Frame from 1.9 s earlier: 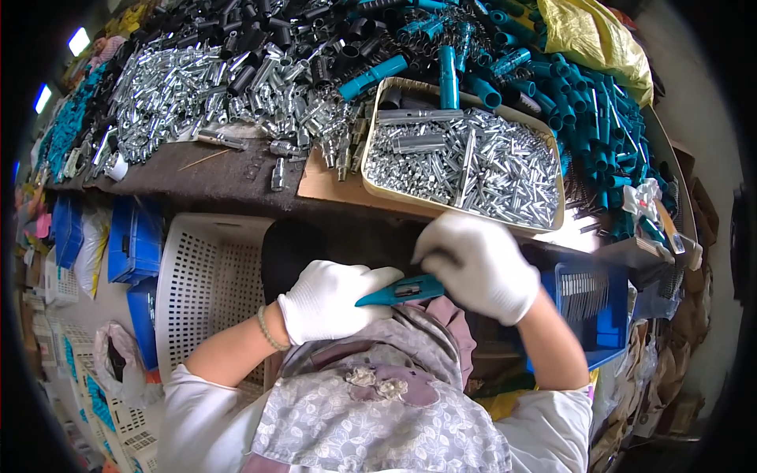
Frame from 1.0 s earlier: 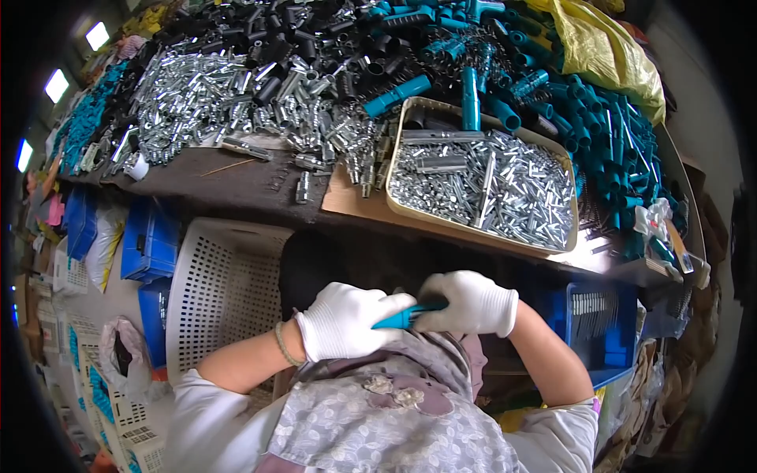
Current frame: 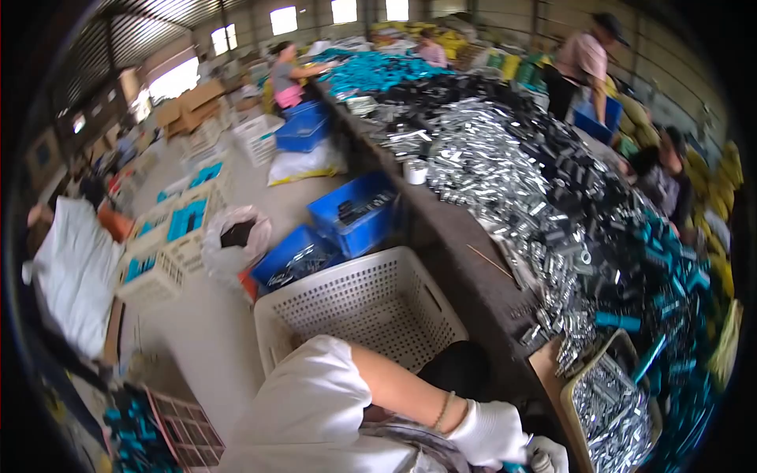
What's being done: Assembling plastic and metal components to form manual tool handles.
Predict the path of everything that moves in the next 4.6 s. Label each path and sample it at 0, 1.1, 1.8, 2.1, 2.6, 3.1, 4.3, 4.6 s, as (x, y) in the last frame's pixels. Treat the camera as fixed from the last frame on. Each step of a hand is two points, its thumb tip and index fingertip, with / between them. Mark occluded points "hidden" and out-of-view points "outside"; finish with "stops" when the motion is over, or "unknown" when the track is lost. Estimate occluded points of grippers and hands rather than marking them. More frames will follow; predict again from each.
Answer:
teal tube with metal barrel: (515, 467) (525, 433) (508, 432) (503, 439) (525, 440) (514, 453) (507, 434) (505, 434)
left hand: (498, 465)/(512, 452) (503, 438)/(532, 425) (502, 438)/(524, 421) (496, 446)/(514, 432) (506, 438)/(534, 426) (492, 456)/(519, 440) (493, 438)/(545, 418) (491, 437)/(542, 419)
right hand: (533, 452)/(520, 446) (533, 457)/(535, 461) (512, 443)/(525, 442) (509, 450)/(518, 449) (550, 432)/(563, 430) (577, 398)/(585, 396) (511, 437)/(522, 432) (493, 449)/(519, 427)

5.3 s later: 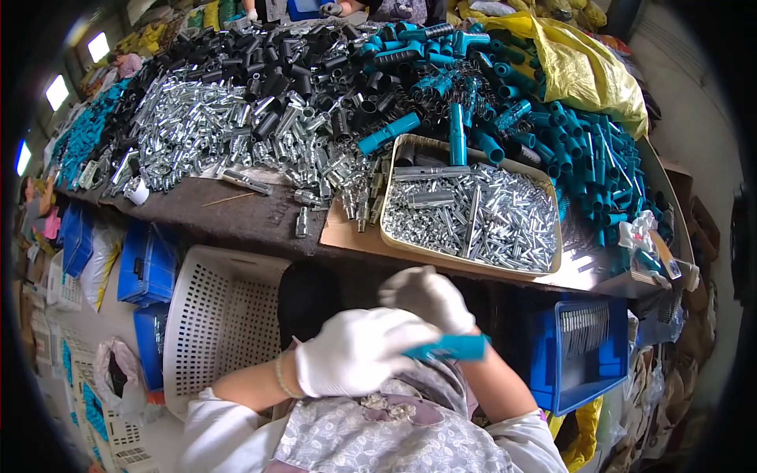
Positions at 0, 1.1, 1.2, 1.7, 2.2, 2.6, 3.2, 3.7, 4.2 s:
teal tube with metal barrel: (440, 349) (378, 290) (375, 288) (370, 278) (378, 274) (336, 275) (262, 283) (335, 297) (383, 323)
black plastic grip sleeve: hidden hidden hidden hidden hidden hidden (267, 90) (381, 244) (430, 277)
left hand: (413, 366)/(436, 338) (364, 299)/(381, 277) (360, 289)/(380, 272) (355, 280)/(374, 263) (371, 300)/(376, 270) (322, 296)/(337, 268) (245, 284)/(273, 278) (318, 296)/(343, 285) (375, 330)/(387, 320)
right hand: (426, 266)/(385, 282) (408, 223)/(413, 219) (407, 222)/(413, 217) (433, 216)/(430, 206) (384, 283)/(395, 283) (316, 282)/(327, 259) (271, 131)/(269, 122) (400, 252)/(398, 216) (453, 286)/(450, 250)

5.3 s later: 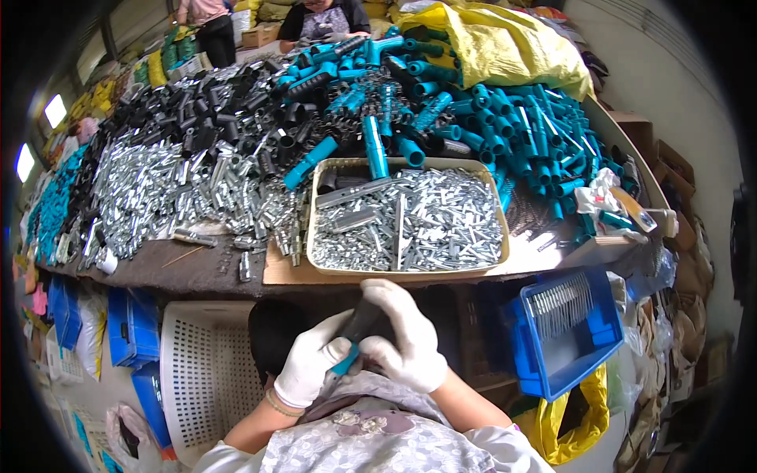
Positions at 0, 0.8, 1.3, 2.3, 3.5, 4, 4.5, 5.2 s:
teal tube with metal barrel: (345, 359) (339, 342) (314, 337) (310, 321) (309, 370) (285, 371) (287, 371) (274, 360)
black plastic grip sleeve: (362, 320) (347, 334) (336, 325) (318, 314) (339, 358) (314, 367) (321, 374) (299, 357)
teal and black pistol-grip handle: hidden hidden hidden (437, 53) (391, 273) (393, 343) (383, 374) (376, 373)
left hand: (347, 341)/(365, 321) (352, 356)/(350, 330) (350, 348)/(334, 306) (325, 335)/(324, 304) (345, 386)/(339, 336) (315, 397)/(316, 351) (309, 395)/(319, 361) (283, 359)/(280, 346)
right hand: (370, 339)/(371, 292) (440, 212)/(442, 198) (352, 308)/(338, 287) (451, 64)/(454, 47) (375, 353)/(419, 243) (381, 366)/(345, 356) (382, 381)/(348, 355) (359, 387)/(340, 342)

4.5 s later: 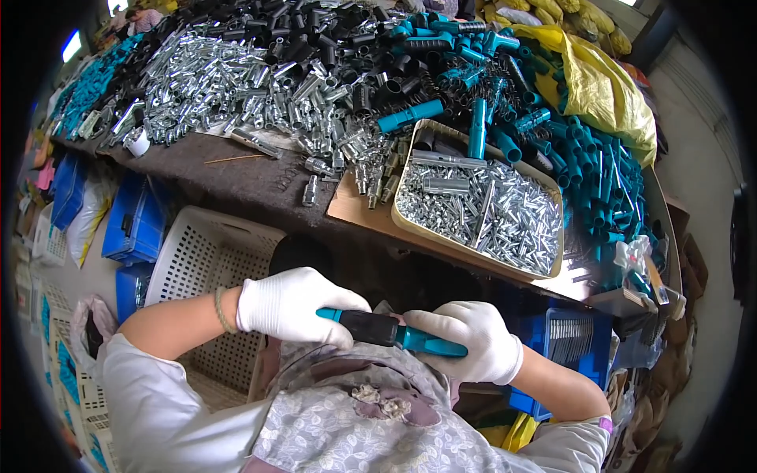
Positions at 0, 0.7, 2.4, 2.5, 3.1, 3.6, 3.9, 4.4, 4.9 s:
teal tube with metal barrel: (330, 315) (320, 299) (312, 341) (308, 326) (297, 303) (413, 270) (384, 290) (375, 288) (393, 304)
black plastic grip sleeve: (369, 328) (354, 303) (340, 346) (337, 333) (357, 329) (414, 325) hidden hidden hidden
teal and black pistol-grip handle: (435, 344) (433, 342) (429, 352) (428, 342) (413, 340) (418, 359) (402, 362) (471, 344) (472, 339)
short metal nozzle fitting: (311, 190) (311, 190) (311, 190) (311, 190) (311, 190) (311, 190) (316, 186) (336, 238) (351, 259)
left hand: (350, 348)/(366, 313) (330, 300)/(334, 286) (331, 327)/(334, 309) (331, 332)/(336, 312) (328, 313)/(326, 308) (339, 187)/(334, 162) (324, 197)/(315, 180) (357, 250)/(342, 229) (363, 284)/(377, 222)
right hand: (428, 351)/(410, 316) (417, 352)/(401, 301) (460, 315)/(434, 283) (492, 291)/(455, 265) (417, 295)/(410, 306) (406, 301)/(395, 282) (373, 312)/(371, 279) (372, 308)/(384, 264) (382, 321)/(380, 288)

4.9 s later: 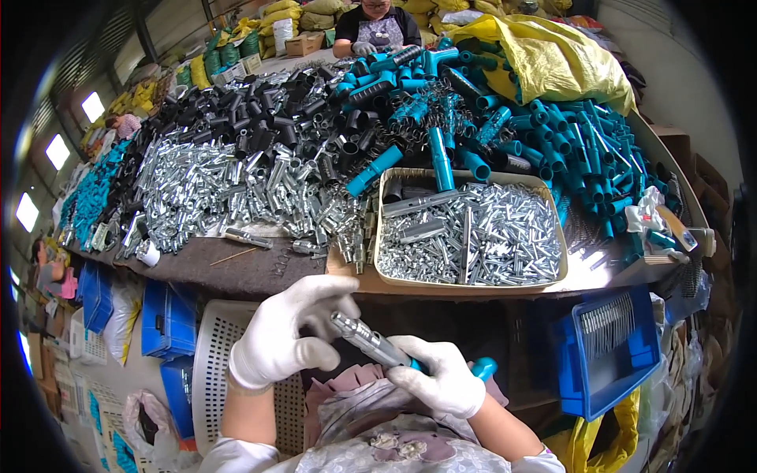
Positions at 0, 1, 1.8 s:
teal tube with metal barrel: (396, 357) (406, 366) (418, 400)
teal and black pistol-grip handle: (481, 371) (521, 364) (501, 365)
short metal nozzle fitting: (348, 326) (359, 355) (361, 402)
left hand: (337, 356)/(350, 294) (360, 375)/(361, 343) (379, 415)/(382, 388)
right hand: (387, 375)/(382, 345) (396, 382)/(399, 348) (407, 425)/(396, 393)

